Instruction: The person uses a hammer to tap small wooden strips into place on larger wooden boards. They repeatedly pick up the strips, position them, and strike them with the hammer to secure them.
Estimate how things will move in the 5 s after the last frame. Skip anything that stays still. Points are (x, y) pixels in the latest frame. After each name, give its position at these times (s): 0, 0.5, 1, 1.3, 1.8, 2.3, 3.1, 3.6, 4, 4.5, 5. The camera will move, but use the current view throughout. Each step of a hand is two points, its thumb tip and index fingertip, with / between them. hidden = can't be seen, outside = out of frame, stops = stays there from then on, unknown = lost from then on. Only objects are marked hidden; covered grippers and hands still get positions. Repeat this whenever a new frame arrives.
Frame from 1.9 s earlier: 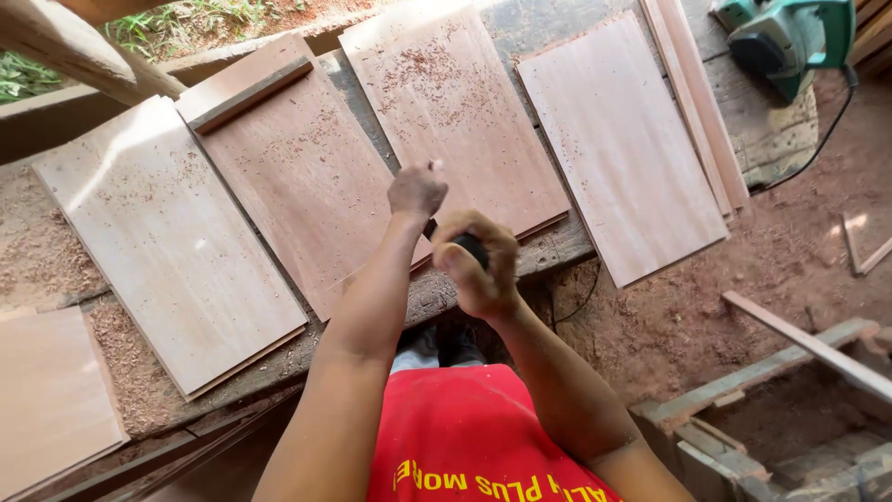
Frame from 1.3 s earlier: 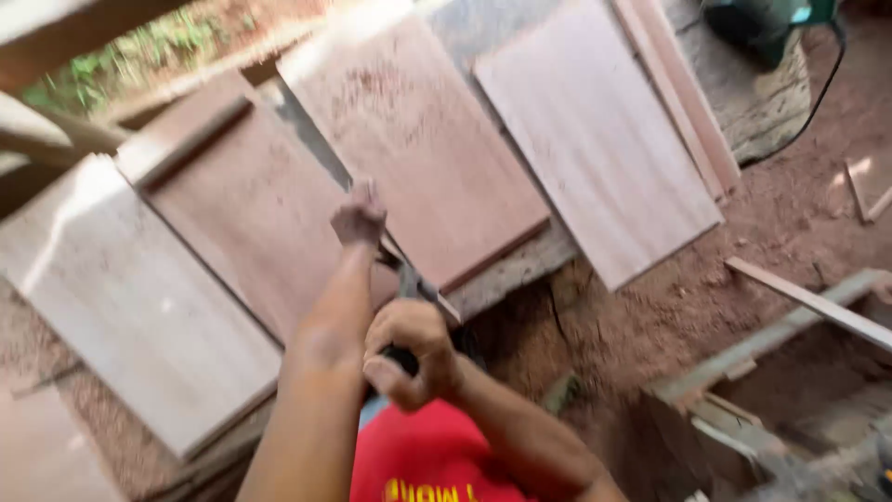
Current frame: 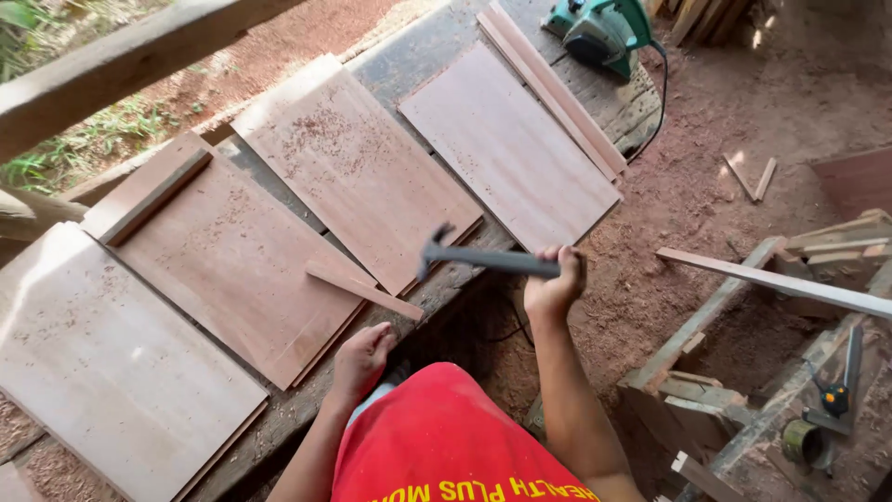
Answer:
black claw hammer: (488, 259) (399, 232) stops
short pale wooden strip: (364, 291) (364, 291) (364, 291) (364, 291) (364, 291) (364, 291) (353, 246) (500, 173) stops
left hand: (393, 336)/(391, 327) (396, 346)/(395, 340) (422, 378)/(419, 356) (397, 364)/(390, 347) (402, 367)/(395, 353) (339, 419)/(329, 410) (229, 377)/(208, 365) (231, 368)/(213, 378) (223, 375)/(232, 388) (227, 373)/(209, 376) (241, 390)/(212, 394)
right hand: (555, 249)/(558, 258) (440, 321)/(436, 328) (483, 393)/(481, 389) (694, 418)/(695, 414) (523, 332)/(518, 332) (406, 309)/(417, 289) (348, 306)/(340, 310) (430, 238)/(434, 240) (291, 315)/(291, 275) (270, 330)/(276, 297) (282, 322)/(301, 292)

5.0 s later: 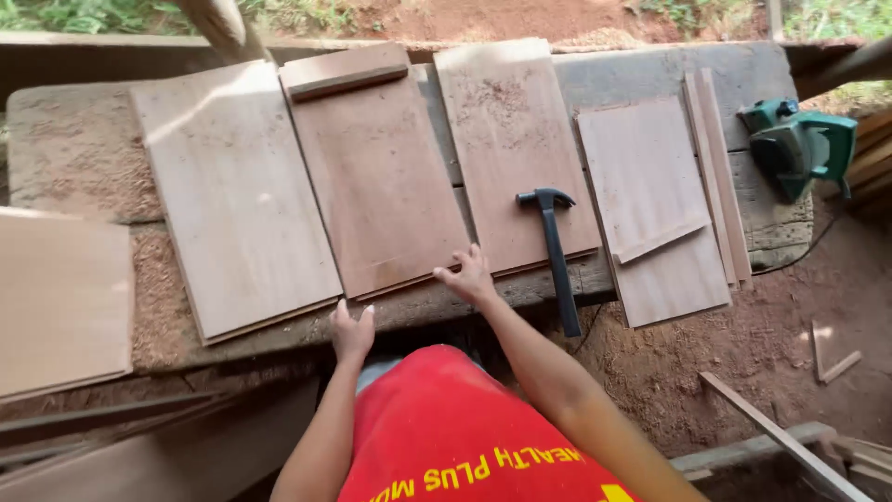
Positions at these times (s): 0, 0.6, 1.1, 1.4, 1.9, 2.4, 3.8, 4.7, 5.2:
black claw hammer: (556, 251) (556, 251) (556, 251) (556, 251) (556, 251) (549, 244) (418, 109) (409, 99) (400, 109)
short wooden strip with dark edge: (348, 79) (348, 79) (348, 79) (348, 79) (364, 109) (370, 172) stops
reddish-brown plywood board: (376, 173) (376, 173) (376, 173) (376, 173) (387, 196) (395, 252) (367, 200) stops
left hand: (373, 301)/(345, 290) (371, 295)/(361, 293) (367, 299)/(347, 299) (354, 296)/(331, 298) (369, 325)/(361, 325) (348, 305)/(338, 293) (343, 176)/(315, 169) stops
right hand: (437, 265)/(458, 247) (457, 267)/(460, 257) (457, 282)/(460, 266) (456, 283)/(466, 260) (473, 297)/(472, 295) (549, 318)/(563, 309) (389, 37)/(404, 61) (391, 24)/(398, 41) (408, 97)/(416, 102)

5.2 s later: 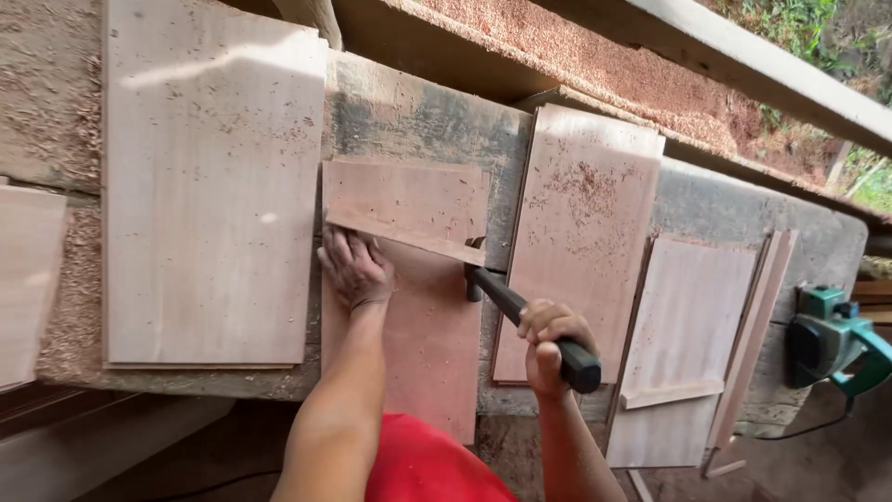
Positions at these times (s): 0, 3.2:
black claw hammer: (513, 307) (502, 385)
short wooden strip with dark edge: (406, 238) (424, 257)
left hand: (373, 242)/(346, 217) (504, 398)/(497, 398)
right hand: (548, 363)/(546, 338) outside

